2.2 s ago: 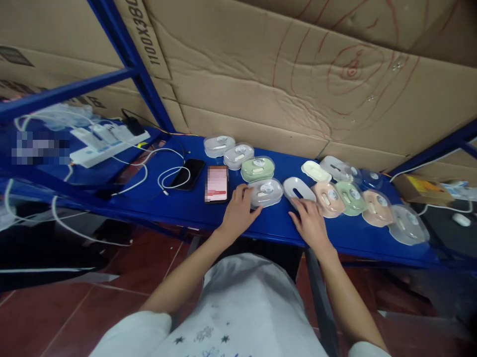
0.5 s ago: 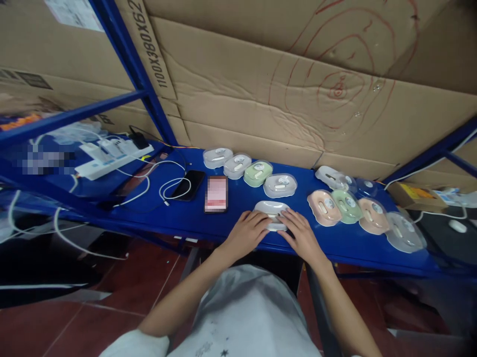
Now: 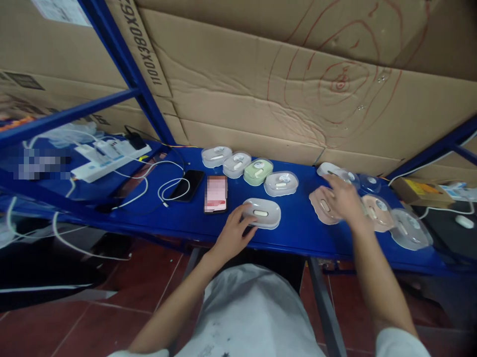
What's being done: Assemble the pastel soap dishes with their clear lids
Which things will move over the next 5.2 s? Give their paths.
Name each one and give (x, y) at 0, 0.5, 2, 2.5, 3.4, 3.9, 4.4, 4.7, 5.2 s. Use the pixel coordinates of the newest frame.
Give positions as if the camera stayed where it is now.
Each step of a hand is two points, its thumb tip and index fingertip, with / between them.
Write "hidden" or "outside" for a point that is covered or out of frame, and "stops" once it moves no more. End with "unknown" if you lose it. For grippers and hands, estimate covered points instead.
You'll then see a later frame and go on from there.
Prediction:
gray soap dish tray: (262, 212) (262, 211) (262, 214) (262, 216) (233, 158) (231, 154) stops
clear soap dish lid: (349, 178) (338, 167) (261, 210) (261, 212) (233, 154) (231, 150) stops
cream soap dish base: hidden hidden (333, 177) (333, 177) (333, 177) (329, 174) (325, 172) (327, 167) (267, 214)
left hand: (255, 226)/(258, 221) (254, 226)/(259, 218) (256, 227)/(252, 203) (256, 230)/(253, 206) (230, 166)/(222, 151) (263, 200)/(268, 183) (281, 198)/(290, 183) (280, 206)/(291, 191) (257, 225)/(261, 224)
right hand: (321, 189)/(321, 177) (330, 168)/(340, 158) (264, 226)/(250, 217) (263, 227)/(252, 215) (281, 226)/(277, 208) (326, 181)/(325, 176) (321, 179)/(325, 177) (329, 173)/(331, 169) (279, 207)/(276, 208)

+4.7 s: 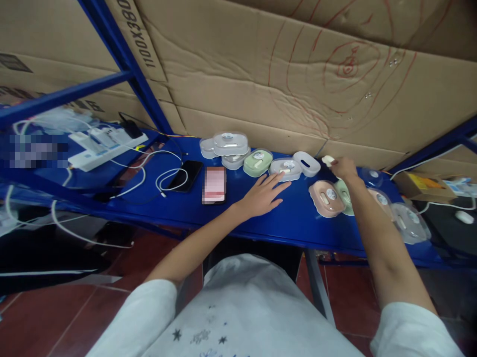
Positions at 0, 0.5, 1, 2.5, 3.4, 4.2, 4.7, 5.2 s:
gray soap dish tray: (306, 164) (306, 164) (307, 155) (253, 206) (253, 211) stops
cream soap dish base: (328, 161) (265, 206) (261, 207) (259, 221) hidden hidden hidden hidden
clear soap dish lid: (372, 178) (372, 178) (372, 178) (364, 169) (258, 207) stops
left hand: (279, 199)/(290, 183) (255, 217)/(259, 217) (250, 221)/(254, 217) (251, 223)/(253, 205) (251, 224)/(249, 194) (251, 222)/(251, 196) stops
right hand: (330, 166)/(332, 163) (277, 199)/(275, 201) (312, 167)/(314, 162) (341, 175)/(349, 161) (273, 224)/(263, 208) (272, 223)/(262, 207) (273, 224)/(264, 208) (271, 227)/(263, 209)

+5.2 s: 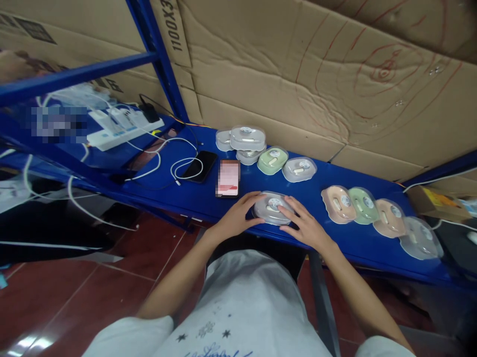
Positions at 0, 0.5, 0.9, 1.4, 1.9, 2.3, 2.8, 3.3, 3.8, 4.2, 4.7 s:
gray soap dish tray: (300, 170) (300, 170) (300, 170) (300, 170) (305, 166) (306, 168) (311, 170) (305, 166) (310, 159) stops
gray soap dish tray: (273, 209) (309, 158) (330, 166) (328, 168) (328, 168) (327, 169) (326, 168) (327, 168) (325, 171) (328, 167) (341, 170)
clear soap dish lid: (274, 205) (310, 154) (331, 163) (329, 166) (329, 166) (329, 166) (330, 165) (342, 167) (357, 171) stops
pink soap dish tray: (339, 204) (339, 204) (339, 204) (326, 201) (312, 206) stops
clear soap dish lid: (341, 201) (341, 201) (341, 201) (328, 198) (322, 187) (330, 190) stops
green soap dish tray: (272, 161) (272, 161) (272, 161) (272, 161) (272, 161) (272, 161) (272, 161) (272, 161) (272, 161) (284, 159) (283, 158)
left hand: (264, 220)/(267, 196) (262, 216)/(266, 192) (261, 215)/(267, 201) (266, 214)/(271, 204) (301, 177)/(304, 162) (304, 172)/(302, 162) (305, 167)/(306, 165) (302, 174)/(301, 170) (289, 164)/(294, 154) (281, 158)/(279, 151) (283, 172)/(280, 162)
right hand: (283, 226)/(279, 207) (312, 171)/(317, 152) (332, 171)/(336, 160) (323, 206)/(328, 193) (327, 187)/(320, 182) (325, 170)/(332, 162) (330, 169)/(329, 165) (318, 172)/(321, 167) (322, 167)/(320, 159) (319, 166)/(319, 160) (304, 174)/(298, 176)

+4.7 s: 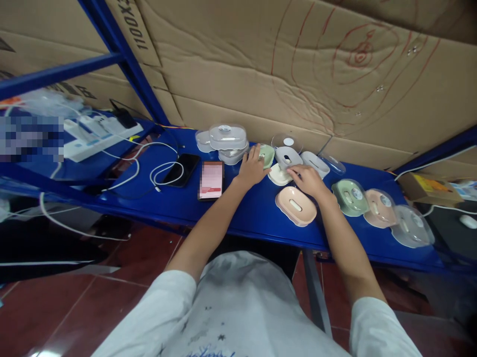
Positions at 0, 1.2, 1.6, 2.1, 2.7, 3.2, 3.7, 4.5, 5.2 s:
gray soap dish tray: (228, 137) (228, 139) (247, 141) (251, 138) (249, 138) (251, 132) (248, 136) (263, 144) (276, 143)
clear soap dish lid: (228, 133) (228, 135) (248, 137) hidden hidden hidden hidden hidden hidden
pink soap dish tray: (296, 205) (297, 159) (306, 159) stops
green soap dish tray: (265, 156) (259, 168) stops
gray soap dish tray: (232, 156) (232, 156) (232, 156) (236, 148) (239, 156) (242, 153) (246, 153) (241, 154) (241, 154)
gray soap dish tray: (204, 141) (204, 141) (204, 141) (204, 141) (204, 141) (204, 141) (204, 141) (207, 138) (217, 142)
left hand: (269, 170)/(266, 160) (230, 152)/(225, 129) (243, 144)/(243, 133) (243, 155)/(241, 136) (235, 150)/(237, 143) (243, 166)/(243, 159) (242, 157)/(246, 153) (208, 149)/(203, 132) (216, 148)/(217, 142)
right hand: (288, 171)/(284, 173) (300, 166)/(295, 160) (255, 148)/(256, 129) (264, 135)/(267, 129) (252, 144)/(255, 144) (256, 139)/(259, 138) (255, 139)/(257, 138) (272, 138)/(265, 136) (254, 147)/(250, 147)

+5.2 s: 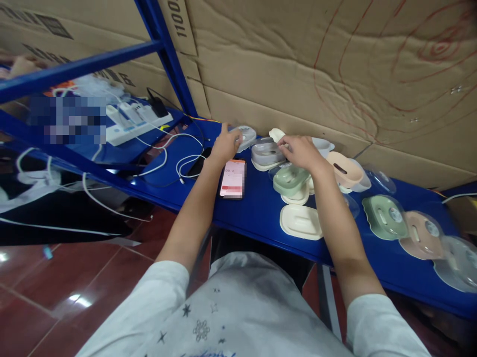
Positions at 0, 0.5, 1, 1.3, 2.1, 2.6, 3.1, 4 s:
green soap dish tray: (385, 217) (385, 217) (383, 217) (381, 216) (376, 207) (388, 221) stops
pink soap dish tray: (422, 235) (422, 235) (422, 235) (422, 235) (422, 235) (416, 225) (405, 216) (406, 215)
left hand: (241, 144)/(242, 138) (245, 144)/(241, 140) (233, 144)/(233, 131) (250, 146)/(254, 137) (300, 237)/(303, 232) (292, 229)/(302, 228) stops
right hand: (282, 148)/(277, 146) (281, 151)/(275, 150) (336, 136)/(328, 132) (376, 208)/(379, 196) (364, 211)/(368, 203) (406, 218)/(421, 215) (410, 214)/(426, 209) (388, 218)/(395, 211)

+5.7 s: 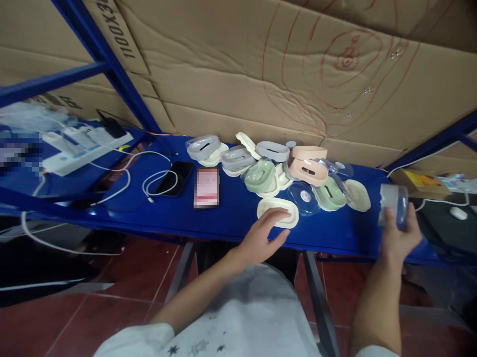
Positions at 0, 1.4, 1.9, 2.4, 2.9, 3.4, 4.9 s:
clear soap dish lid: (303, 197) (303, 197) (303, 197) (303, 197) (303, 197) (303, 197) (298, 205)
cream soap dish base: (277, 211) (277, 211) (277, 211) (279, 220) (279, 220) (266, 220) (268, 234)
green soap dish tray: (260, 177) (260, 177) (260, 177) (260, 177) (259, 182) (252, 186) (265, 222)
gray soap dish tray: hidden (277, 143) (295, 146) stops
left hand: (287, 231)/(290, 215) (285, 150)/(268, 125) (263, 146)/(249, 127) (271, 223)/(272, 204) (260, 199)/(259, 187) (256, 207)/(255, 193) (257, 235)/(258, 224)

